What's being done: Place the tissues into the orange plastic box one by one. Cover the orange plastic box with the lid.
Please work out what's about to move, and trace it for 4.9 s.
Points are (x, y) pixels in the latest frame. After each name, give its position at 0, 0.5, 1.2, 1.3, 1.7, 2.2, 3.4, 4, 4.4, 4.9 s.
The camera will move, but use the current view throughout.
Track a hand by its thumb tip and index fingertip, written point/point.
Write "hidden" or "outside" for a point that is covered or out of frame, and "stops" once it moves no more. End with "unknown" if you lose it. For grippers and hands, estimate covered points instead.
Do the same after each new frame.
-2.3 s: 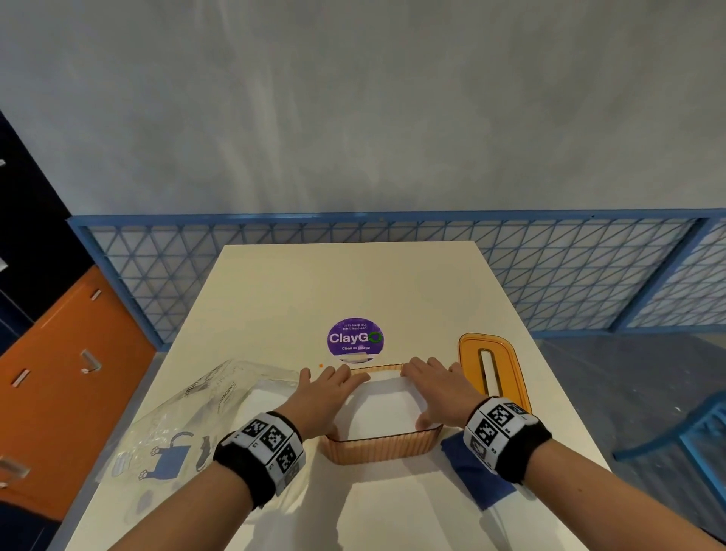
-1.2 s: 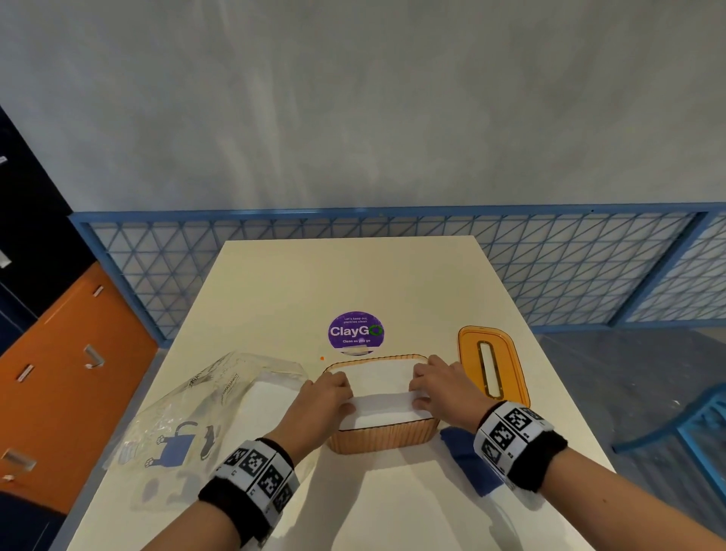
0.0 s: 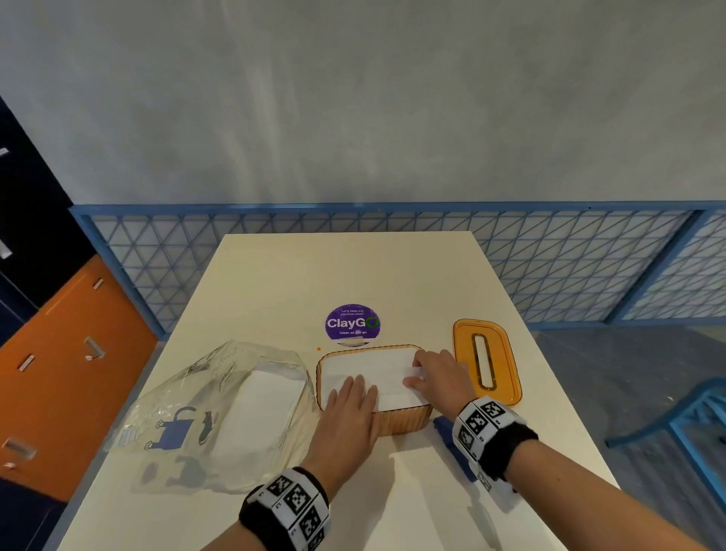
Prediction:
orange slotted lid: (485, 360) (485, 360) (485, 360) (487, 362) (470, 350) (392, 337) (377, 376) (376, 372) (376, 373) (370, 374)
left hand: (371, 422)/(366, 416) (385, 411)/(379, 389) (381, 402)/(376, 414) (382, 403)/(376, 415) (380, 402)/(377, 417) (384, 405)/(378, 426) (327, 385)/(324, 367) (361, 370)/(363, 363) (358, 367)/(359, 358) (354, 362)/(358, 347)
right hand: (405, 370)/(412, 363) (436, 343)/(445, 328) (511, 386)/(515, 381) (512, 377)/(517, 373) (487, 359)/(483, 358) (429, 367)/(414, 352) (428, 374)/(425, 359) (388, 364)/(383, 358) (385, 370)/(376, 365) (380, 375)/(366, 367)

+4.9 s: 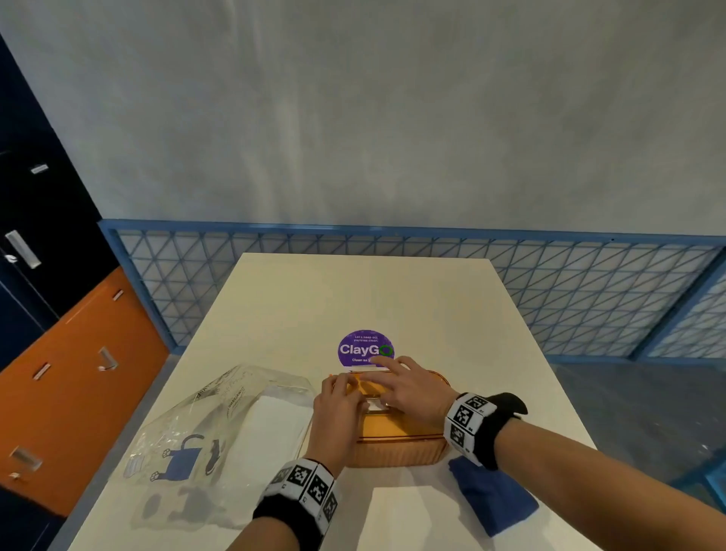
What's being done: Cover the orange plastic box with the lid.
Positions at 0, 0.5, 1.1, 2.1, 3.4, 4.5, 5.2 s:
orange slotted lid: (383, 409) (384, 401) (388, 406) (397, 406) (388, 406) (389, 391) (389, 391)
white tissue: (375, 403) (383, 400) (377, 404) (397, 405) (387, 404) (392, 389) (390, 377)
orange ribbed plastic box: (388, 436) (388, 436) (388, 436) (388, 436) (388, 435) (389, 423) (387, 412)
left hand: (367, 394)/(371, 378) (370, 413)/(367, 408) (368, 392)/(371, 392) (377, 397)/(375, 390) (364, 400)/(362, 395) (353, 382)/(357, 379) (347, 366)/(346, 370)
right hand: (394, 408)/(379, 398) (401, 410)/(399, 405) (390, 410)/(378, 403) (400, 384)/(389, 376) (411, 396)/(410, 388) (432, 385)/(431, 381) (438, 368)/(438, 371)

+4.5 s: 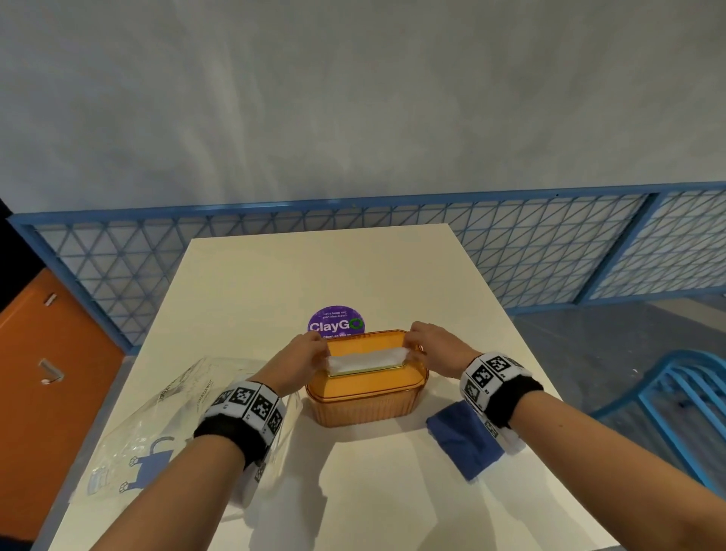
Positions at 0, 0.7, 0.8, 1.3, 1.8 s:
white tissue: (366, 361) (364, 349) (362, 348) (361, 346) (358, 340)
left hand: (327, 359)/(330, 356) (319, 345)/(318, 349) (322, 345)/(322, 349) (317, 347)/(316, 345) (310, 334)/(309, 346)
right hand: (405, 352)/(404, 348) (409, 335)/(409, 338) (405, 338)/(407, 339) (407, 337)/(407, 335) (407, 327)/(406, 332)

